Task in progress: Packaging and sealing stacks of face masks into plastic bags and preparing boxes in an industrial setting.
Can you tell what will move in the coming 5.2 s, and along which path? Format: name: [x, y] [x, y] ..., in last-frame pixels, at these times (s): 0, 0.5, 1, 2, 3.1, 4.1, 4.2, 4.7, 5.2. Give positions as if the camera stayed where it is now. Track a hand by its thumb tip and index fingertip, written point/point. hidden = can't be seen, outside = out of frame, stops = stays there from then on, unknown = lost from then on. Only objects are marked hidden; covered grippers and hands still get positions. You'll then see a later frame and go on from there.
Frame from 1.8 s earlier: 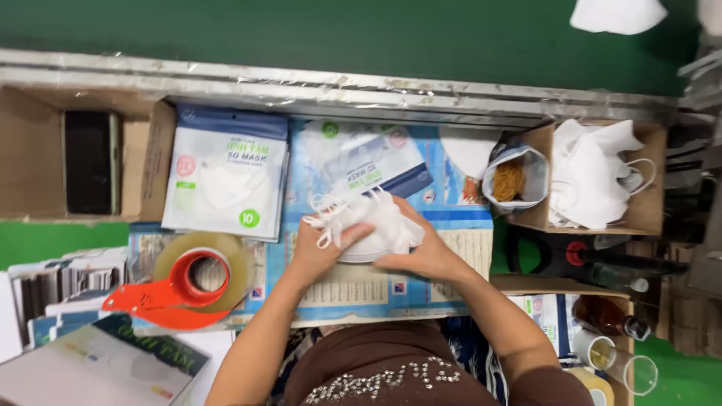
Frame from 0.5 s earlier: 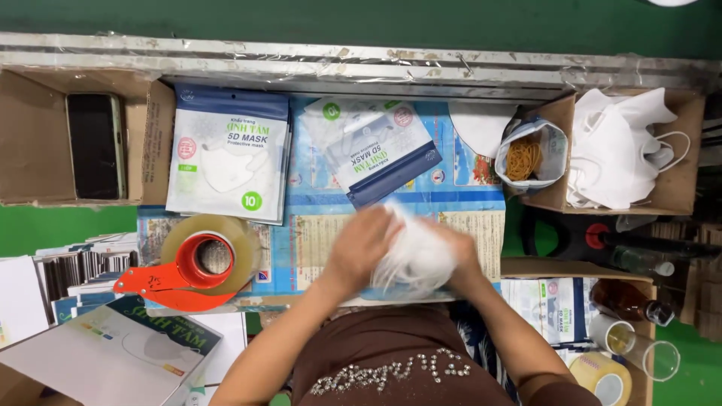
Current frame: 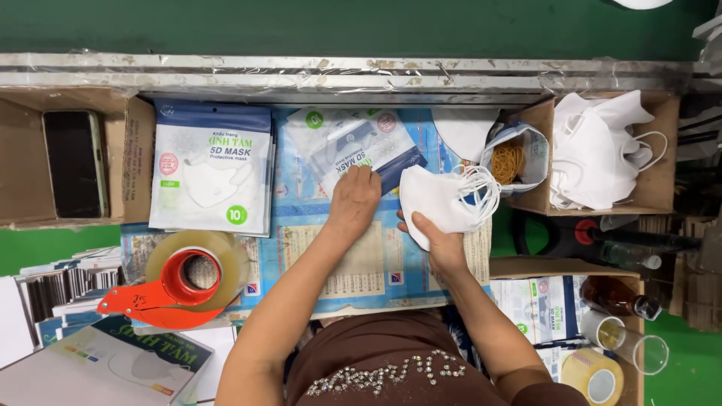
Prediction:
stack of white face masks: [442, 203] [434, 189] [457, 231] hidden hidden hidden hidden hidden hidden
white and blue plastic mask bag: [359, 152] [358, 152] [361, 197] [412, 284] [400, 265] [221, 167] stops
left hand: [370, 188]/[372, 181] [386, 197]/[388, 185] [395, 239]/[387, 225] [410, 278]/[408, 268] [387, 258]/[375, 230] [388, 218]/[369, 170] [390, 213]/[371, 168] [403, 210]/[387, 165] [402, 211]/[383, 167]
right hand: [415, 215]/[417, 195] [407, 202]/[408, 185] [407, 240]/[402, 227] [423, 274]/[421, 266] [453, 258]/[448, 258] [428, 29]/outside [419, 21]/outside [440, 20]/outside [445, 21]/outside

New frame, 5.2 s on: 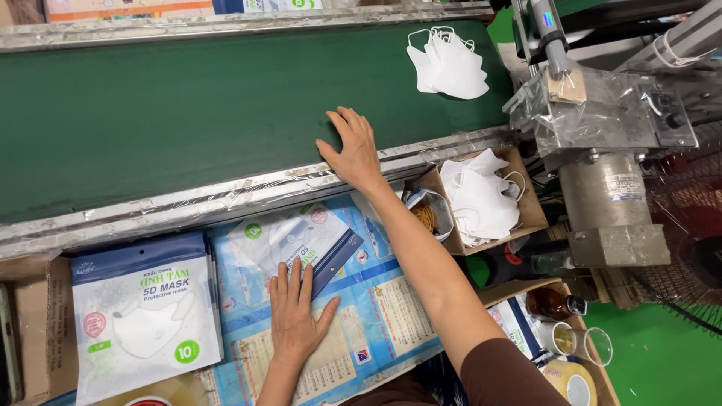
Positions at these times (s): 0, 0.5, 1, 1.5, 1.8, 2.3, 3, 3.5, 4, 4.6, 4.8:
stack of white face masks: [449, 68] [449, 68] [449, 68] [449, 68] [449, 68] [449, 68] [326, 108] [324, 356] [338, 354] [390, 273] [380, 281]
white and blue plastic mask bag: [302, 242] [302, 242] [302, 242] [302, 242] [302, 242] [302, 242] [302, 242] [302, 242] [302, 242] [302, 242] [287, 255]
left hand: [336, 299]/[306, 265] [336, 301]/[308, 269] [335, 299]/[312, 271] [335, 299]/[311, 268] [336, 299]/[315, 269] [339, 301]/[318, 270] [335, 306]/[304, 271] [322, 357]/[312, 332] [326, 364]/[318, 344] [308, 300]/[306, 285] [309, 284]/[309, 278]
right hand: [320, 143]/[332, 112] [319, 143]/[331, 113] [318, 142]/[330, 111] [318, 142]/[331, 110] [317, 142]/[330, 110] [308, 149]/[316, 98] [342, 121]/[337, 90] [334, 370]/[318, 321] [339, 357]/[330, 322] [358, 300]/[352, 282] [354, 295]/[348, 279]

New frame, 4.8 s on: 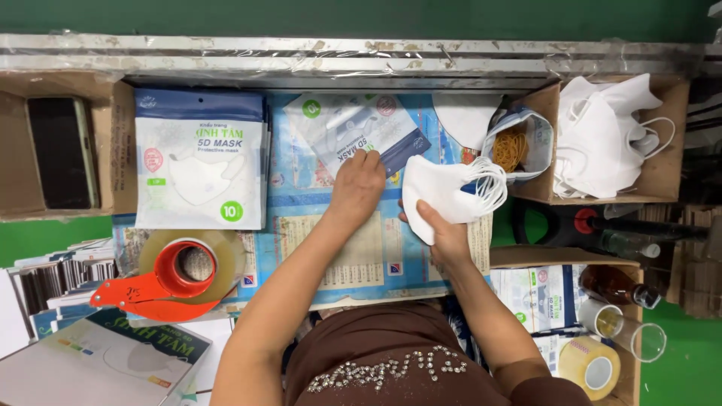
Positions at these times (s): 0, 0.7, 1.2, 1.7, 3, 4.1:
stack of white face masks: [446, 197] [430, 219] [420, 259] hidden hidden hidden
white and blue plastic mask bag: [361, 135] [362, 152] [370, 240] [407, 276] [260, 178] hidden
stack of filled mask bags: [202, 161] [202, 161] [202, 161] [202, 161] [202, 161] [343, 250]
left hand: [375, 174]/[377, 168] [378, 186]/[372, 186] [408, 267]/[404, 255] [415, 287]/[413, 249] [241, 185]/[189, 158] [314, 291]/[248, 197]
right hand: [419, 202]/[417, 183] [409, 214]/[406, 199] [395, 257]/[391, 228] [420, 279]/[416, 268] [358, 176]/[350, 175] [378, 216]/[369, 204]

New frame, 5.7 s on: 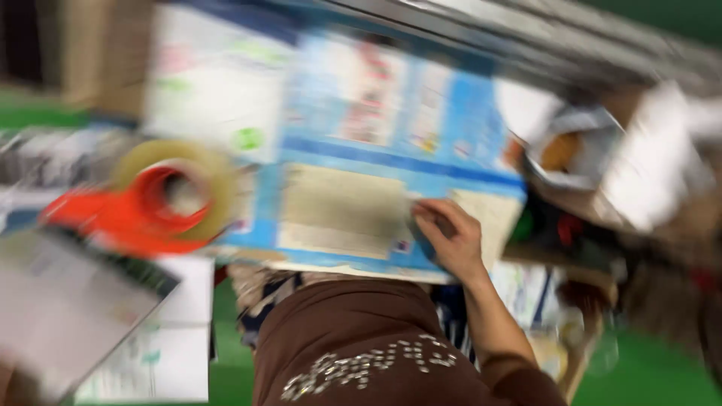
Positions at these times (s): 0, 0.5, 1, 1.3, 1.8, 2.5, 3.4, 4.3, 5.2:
bundle of empty mask bags: hidden [499, 333] [499, 333] [518, 342] [569, 332] [414, 204] [434, 103] [472, 68] [472, 68]
white printed cardboard box: [68, 316] [68, 316] [68, 316] [68, 316] [68, 316] [68, 316] [68, 316] [68, 316] [154, 291]
right hand: [422, 216]/[424, 199] [541, 303]/[559, 290] [503, 346]/[519, 320] [532, 348]/[544, 331] [586, 343]/[595, 341] [435, 212]/[437, 188] [635, 141]/[644, 133] [380, 224]/[372, 208] [218, 331]/[178, 312]

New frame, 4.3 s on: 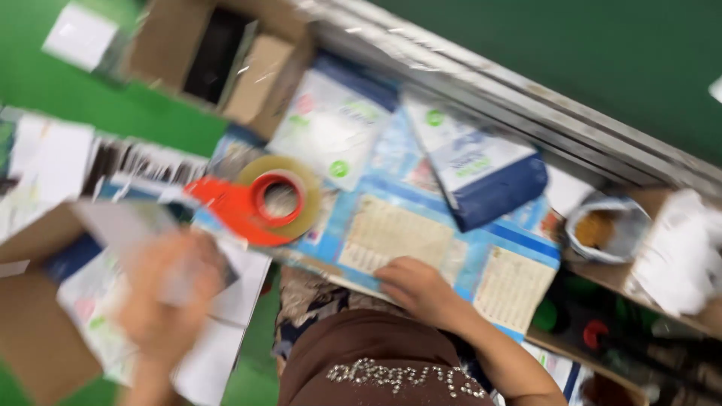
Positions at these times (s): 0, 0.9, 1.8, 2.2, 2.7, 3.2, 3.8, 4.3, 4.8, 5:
white printed cardboard box: [102, 299] [123, 357] [154, 340] [151, 340] [162, 369] [162, 369] [162, 369] [156, 362] [148, 367] [152, 368]
orange tape dispenser with tape roll: [262, 203] [262, 203] [262, 203] [278, 215] [156, 357] [179, 357] [141, 391] [118, 382] [266, 340] [233, 322]
left hand: [208, 261]/[189, 247] [194, 342]/[125, 311] [147, 281]/[104, 290] [128, 301]/[120, 340] [136, 324]/[111, 327] [115, 359]/[137, 345] [92, 334]/[101, 332] [143, 312]/[167, 315] [153, 327]/[162, 319] [149, 361]/[169, 353]
right hand: [385, 291]/[379, 276] [220, 378]/[188, 354] [225, 305]/[201, 285] [289, 256]/[287, 212] [209, 345]/[201, 326] [241, 339]/[226, 311] [165, 381]/[176, 312] [124, 372]/[156, 317] [300, 331]/[294, 280] [271, 328]/[260, 282]

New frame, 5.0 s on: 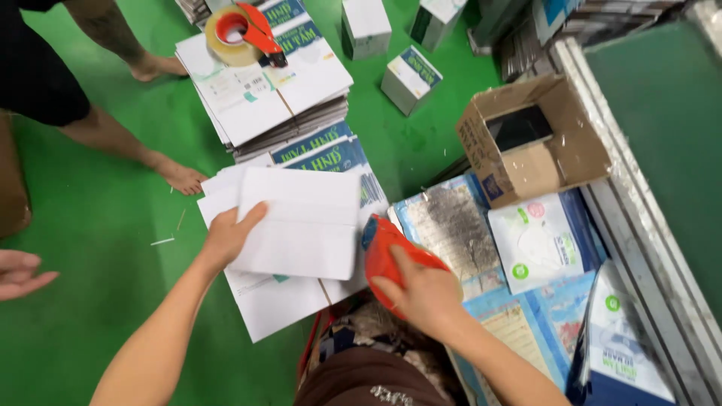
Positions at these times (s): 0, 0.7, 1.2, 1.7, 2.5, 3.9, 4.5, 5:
stack of white face masks: hidden hidden hidden outside outside outside [468, 375] outside
orange tape dispenser with tape roll: [397, 262] [453, 241] [434, 203] [470, 195] stops
left hand: [263, 208]/[263, 214] [526, 133]/[544, 112] [519, 305]/[526, 295] [483, 314]/[486, 309] [542, 326]/[545, 317] [535, 293]/[539, 336] [444, 361]/[494, 355] [452, 375]/[484, 398]
right hand: [378, 285]/[396, 248] [411, 269]/[432, 234] [411, 259]/[426, 221] [684, 325]/outside outside outside/[510, 387] [457, 371]/[498, 361] [459, 390]/[488, 362]

